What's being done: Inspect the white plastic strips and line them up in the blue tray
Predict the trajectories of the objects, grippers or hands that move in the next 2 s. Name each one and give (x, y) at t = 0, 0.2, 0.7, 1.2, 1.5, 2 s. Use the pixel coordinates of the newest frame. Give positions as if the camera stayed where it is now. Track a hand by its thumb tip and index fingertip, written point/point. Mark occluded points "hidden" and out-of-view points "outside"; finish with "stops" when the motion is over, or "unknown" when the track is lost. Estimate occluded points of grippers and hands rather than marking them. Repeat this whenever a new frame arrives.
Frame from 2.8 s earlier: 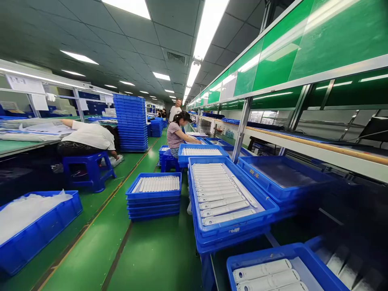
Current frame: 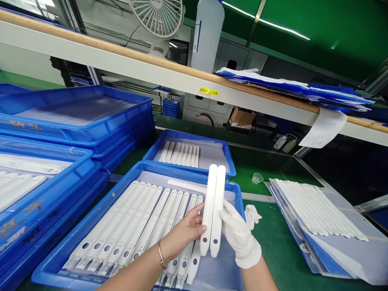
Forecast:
white plastic strip: (209, 210) (209, 209) (209, 211) (209, 211) (206, 215) (209, 218)
white plastic strip: (218, 211) (219, 210) (215, 219) (215, 231) (222, 219) (216, 218)
left hand: (208, 226)/(205, 204) (208, 227)/(206, 204) (210, 231)/(210, 205) (210, 231)/(212, 207) (208, 223)/(207, 201) (211, 232)/(212, 209)
right hand: (222, 211)/(215, 197) (222, 212)/(215, 199) (217, 210)/(212, 197) (209, 229)/(203, 220) (214, 213)/(210, 203) (207, 216)/(207, 199)

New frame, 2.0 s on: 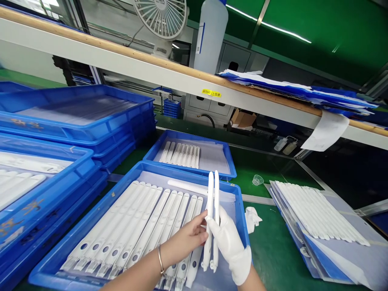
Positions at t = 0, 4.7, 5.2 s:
white plastic strip: (209, 220) (226, 255) (229, 258)
white plastic strip: (216, 220) hidden (238, 276)
white plastic strip: (195, 252) (195, 252) (201, 240)
left hand: (211, 235)/(212, 210) (222, 265)/(226, 236) (192, 230)/(193, 234)

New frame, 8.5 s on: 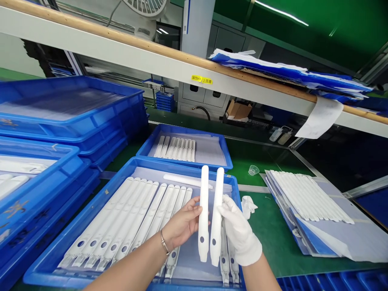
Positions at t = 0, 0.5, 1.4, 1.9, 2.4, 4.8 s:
white plastic strip: (217, 217) (214, 215) (213, 209) (211, 225) (214, 215) hidden
right hand: (219, 207)/(216, 198) (217, 207)/(214, 196) (217, 207)/(211, 195) (207, 217)/(204, 199) (210, 213)/(211, 193) unknown

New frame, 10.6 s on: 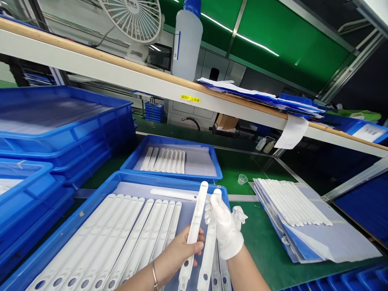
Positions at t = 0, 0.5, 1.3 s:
white plastic strip: (210, 241) (207, 247) (202, 257)
left hand: (204, 246)/(203, 235) (203, 239)/(199, 234) (202, 235)/(200, 238)

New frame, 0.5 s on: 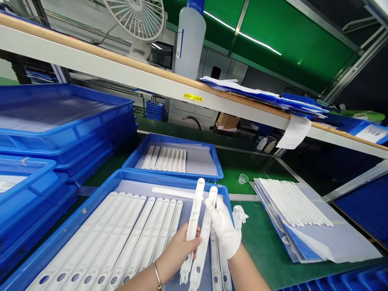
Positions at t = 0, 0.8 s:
white plastic strip: (208, 245) (203, 255)

